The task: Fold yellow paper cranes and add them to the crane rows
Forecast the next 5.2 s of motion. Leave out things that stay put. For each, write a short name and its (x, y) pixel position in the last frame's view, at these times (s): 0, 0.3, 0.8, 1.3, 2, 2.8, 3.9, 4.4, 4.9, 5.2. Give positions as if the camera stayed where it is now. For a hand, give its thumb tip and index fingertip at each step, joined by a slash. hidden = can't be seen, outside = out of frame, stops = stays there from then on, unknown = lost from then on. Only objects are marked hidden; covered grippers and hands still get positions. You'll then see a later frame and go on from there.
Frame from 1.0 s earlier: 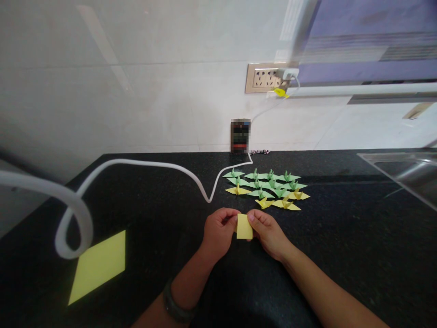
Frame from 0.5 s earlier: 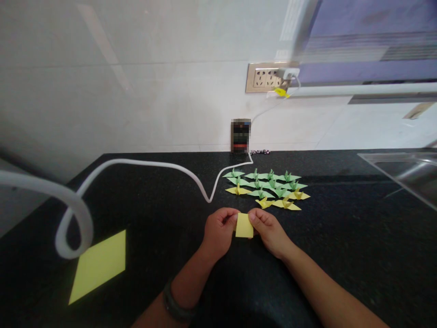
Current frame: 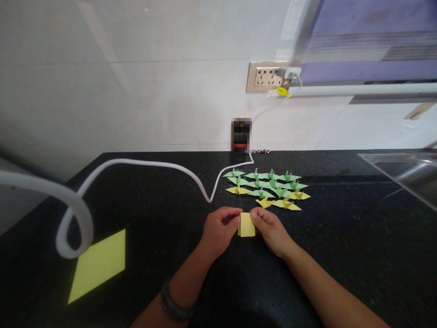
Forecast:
left hand: (240, 218)/(243, 213) (239, 217)/(242, 216) (240, 217)/(245, 215) (241, 219)/(245, 217) (238, 217)/(244, 219) (238, 215)/(239, 219) (238, 214)/(241, 208) (238, 215)/(239, 212) (239, 217)/(241, 220) (239, 221)/(240, 222)
right hand: (253, 214)/(251, 223) (252, 214)/(251, 223) (252, 214)/(251, 223) (253, 214)/(252, 223) (253, 215)/(251, 224) (250, 219)/(248, 225) (252, 214)/(251, 222) (249, 231)/(251, 203) (250, 217)/(248, 225) (251, 218)/(248, 218)

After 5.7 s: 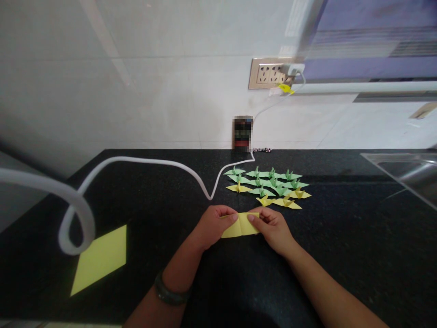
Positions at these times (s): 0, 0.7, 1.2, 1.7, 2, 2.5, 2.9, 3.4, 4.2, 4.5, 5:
folded yellow origami paper: (242, 225) (237, 226) (232, 225) (231, 222) (231, 221) (230, 222) (230, 225) (230, 223) (238, 233) (238, 232) (236, 223)
left hand: (238, 215)/(240, 219) (236, 214)/(239, 219) (235, 212)/(238, 215) (234, 210)/(235, 213) (234, 209)/(235, 212) (233, 207)/(235, 212) (237, 212)/(236, 213) (233, 206)/(236, 215) (243, 218)/(243, 222) (244, 219)/(243, 223) (235, 210)/(234, 213)
right hand: (251, 218)/(247, 217) (251, 222)/(243, 214) (250, 227)/(238, 220) (247, 230)/(236, 217) (248, 229)/(236, 218) (247, 228)/(236, 218) (247, 228)/(235, 218) (248, 228)/(235, 219) (245, 222)/(244, 228) (247, 223)/(245, 229) (255, 215)/(251, 212)

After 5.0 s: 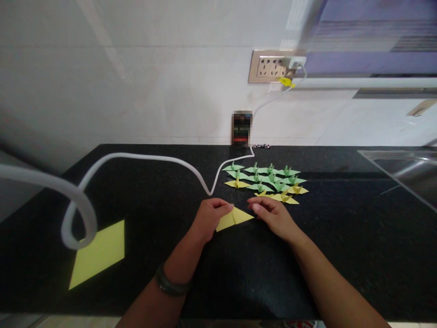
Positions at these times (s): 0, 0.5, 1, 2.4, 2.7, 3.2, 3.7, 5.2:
left hand: (233, 205)/(233, 209) (240, 212)/(239, 214) (233, 206)/(233, 209) (236, 207)/(242, 210) (235, 205)/(240, 210) (234, 205)/(237, 210) (233, 205)/(235, 209) (238, 206)/(238, 215)
right hand: (253, 210)/(249, 207) (245, 217)/(246, 222) (246, 213)/(246, 217) (248, 211)/(242, 202) (250, 217)/(240, 208) (248, 222)/(236, 212) (245, 227)/(234, 215) (247, 215)/(246, 218)

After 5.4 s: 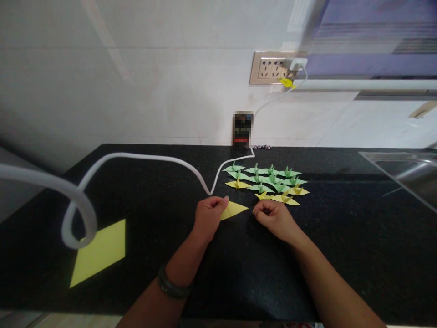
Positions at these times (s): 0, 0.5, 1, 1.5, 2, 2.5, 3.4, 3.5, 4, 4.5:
folded yellow origami paper: (233, 210) (239, 216) (241, 210) (247, 216) (258, 215) (239, 217) (239, 213) (236, 213) (238, 212) (240, 209)
left hand: (229, 200)/(230, 207) (239, 208)/(237, 209) (238, 209)/(240, 211) (242, 214)/(243, 220) (239, 210)/(238, 207) (238, 209)/(238, 208) (233, 201)/(235, 208) (232, 201)/(236, 208) (233, 201)/(238, 209) (231, 200)/(237, 206)
right hand: (255, 212)/(255, 215) (240, 211)/(241, 215) (245, 210)/(244, 213) (250, 206)/(248, 209) (259, 204)/(259, 207) (248, 210)/(249, 218) (254, 203)/(249, 216) (249, 209)/(246, 215) (242, 218)/(241, 217) (245, 212)/(242, 216)

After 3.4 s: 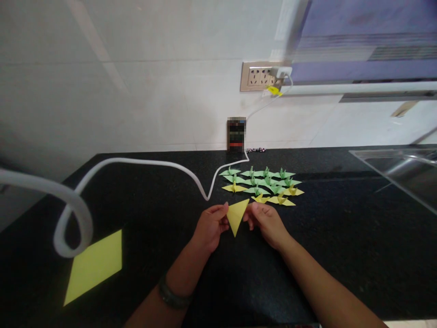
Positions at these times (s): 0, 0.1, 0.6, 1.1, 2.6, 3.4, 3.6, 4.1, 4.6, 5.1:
folded yellow origami paper: (236, 216) (234, 216) (235, 215) (237, 212) (242, 216) (245, 211) (244, 211) stops
left hand: (229, 205)/(232, 211) (229, 204)/(233, 211) (230, 204)/(235, 212) (228, 203)/(234, 209) (233, 208)/(234, 215) (241, 216)/(242, 220) (243, 218)/(243, 223) (244, 220)/(243, 223) (244, 220)/(243, 223) (242, 218)/(242, 215)
right hand: (250, 205)/(246, 218) (246, 211)/(243, 218) (239, 221)/(238, 220) (242, 214)/(240, 218) (249, 209)/(247, 208) (248, 213)/(247, 203) (247, 213)/(247, 201) (251, 208)/(247, 208) (251, 207)/(246, 208) (250, 208)/(243, 211)

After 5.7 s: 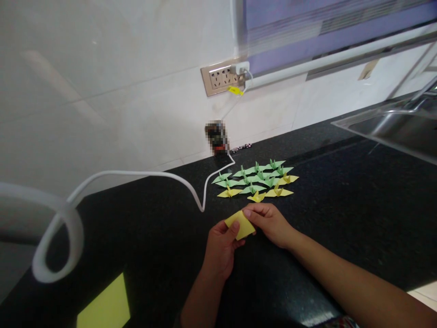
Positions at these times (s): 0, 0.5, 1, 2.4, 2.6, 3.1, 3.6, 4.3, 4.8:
folded yellow origami paper: (241, 224) (241, 225) (237, 223) (244, 217) (246, 215) (237, 209) (244, 214) (240, 222) (237, 218)
left hand: (239, 222)/(242, 219) (241, 226)/(240, 226) (241, 225)/(239, 226) (241, 224)/(243, 238) (244, 226)/(247, 233) (239, 223)/(243, 229) (249, 228)/(252, 236) (235, 220)/(238, 224) (230, 218)/(233, 216)
right hand: (247, 212)/(240, 219) (246, 213)/(242, 221) (242, 218)/(240, 221) (249, 209)/(248, 213) (250, 205)/(249, 210) (243, 213)/(244, 217) (244, 216)/(243, 215) (243, 222)/(245, 226) (245, 214)/(246, 210)

